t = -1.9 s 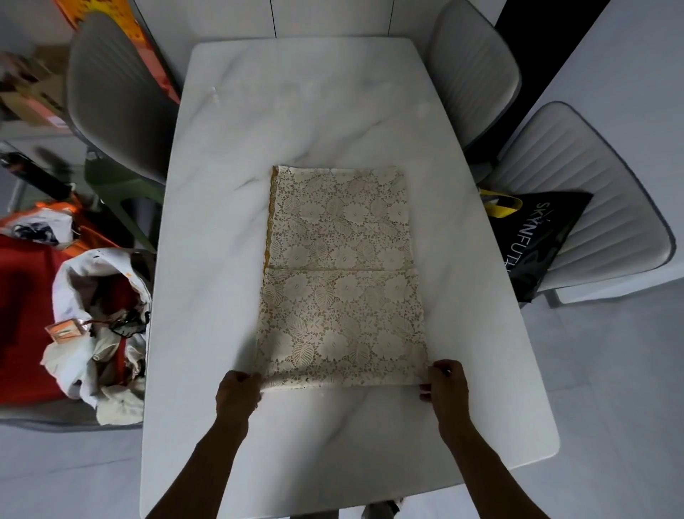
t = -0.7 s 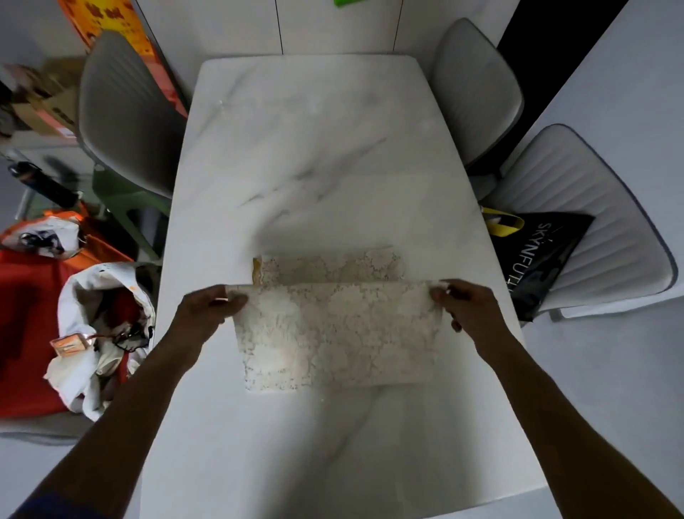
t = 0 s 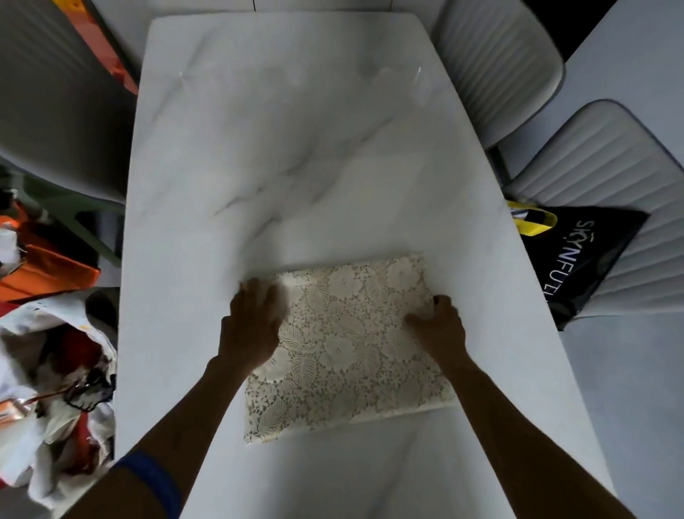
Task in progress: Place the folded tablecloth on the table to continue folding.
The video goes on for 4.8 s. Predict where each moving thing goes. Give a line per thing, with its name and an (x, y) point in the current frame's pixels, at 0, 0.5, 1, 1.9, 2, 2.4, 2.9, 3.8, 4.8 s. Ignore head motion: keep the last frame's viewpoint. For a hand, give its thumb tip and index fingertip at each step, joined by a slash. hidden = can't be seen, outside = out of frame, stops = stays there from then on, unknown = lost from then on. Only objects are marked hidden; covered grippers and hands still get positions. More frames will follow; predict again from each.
cream lace tablecloth: (344, 346) (359, 351) (435, 326) (409, 362) (412, 362) (411, 447) (417, 461) (409, 397) (411, 386)
left hand: (276, 319)/(276, 286) (323, 374)/(329, 356) (330, 386)/(340, 380) (352, 455)/(343, 456) (351, 454)/(347, 454) outside (324, 505)/(354, 466) (347, 453)/(336, 445) (354, 390)/(347, 368)
right hand: (407, 319)/(428, 305) (428, 335)/(431, 323) (452, 444)/(429, 423) (481, 434)/(489, 421) (490, 438)/(495, 436) outside (501, 494)/(479, 461) (475, 439)/(489, 433) (466, 366)/(471, 347)

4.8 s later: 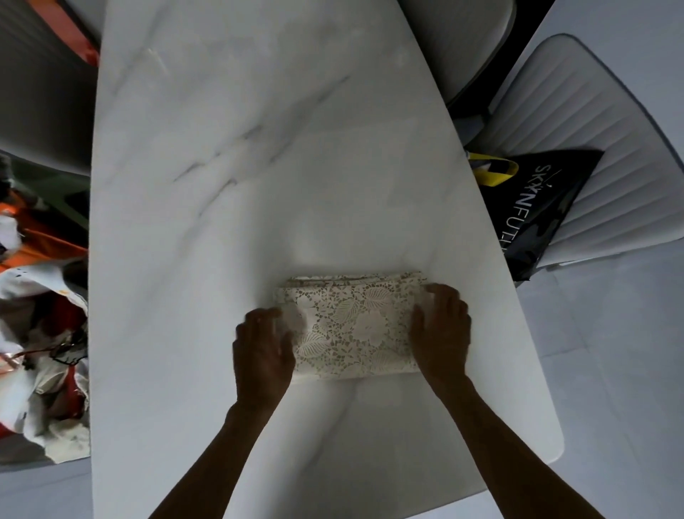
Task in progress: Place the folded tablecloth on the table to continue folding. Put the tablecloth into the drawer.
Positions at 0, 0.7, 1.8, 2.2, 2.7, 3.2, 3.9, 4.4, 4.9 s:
cream lace tablecloth: (353, 326) (357, 341) (352, 364) (354, 392) outside outside hidden hidden hidden
left hand: (299, 332)/(292, 313) (315, 300)/(320, 284) (318, 376)/(307, 332) (290, 403)/(293, 357) outside outside unknown
right hand: (407, 307)/(413, 289) (391, 299)/(391, 282) (380, 374)/(396, 330) (424, 393)/(411, 360) (379, 441)/(340, 418) outside unknown

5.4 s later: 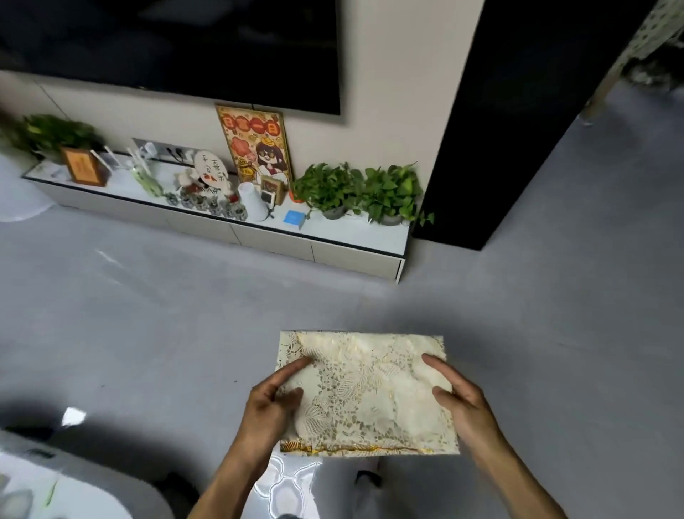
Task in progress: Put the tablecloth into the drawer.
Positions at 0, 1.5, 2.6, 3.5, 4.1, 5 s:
cream lace tablecloth: (367, 393) (316, 275) (329, 257) (350, 279) (347, 275) hidden
light grey cabinet drawer: (356, 260) (357, 260) (357, 280) (340, 289) (340, 289) (353, 261)
left hand: (296, 388)/(310, 358) (315, 270)/(319, 270) (319, 243)/(326, 240) (324, 278)/(330, 265) (335, 286)/(341, 283) (326, 266)/(339, 258)
right hand: (430, 388)/(416, 354) (358, 268)/(358, 269) (365, 267)/(361, 271) (374, 276)/(372, 273) (348, 283)/(349, 276) (367, 284)/(363, 266)

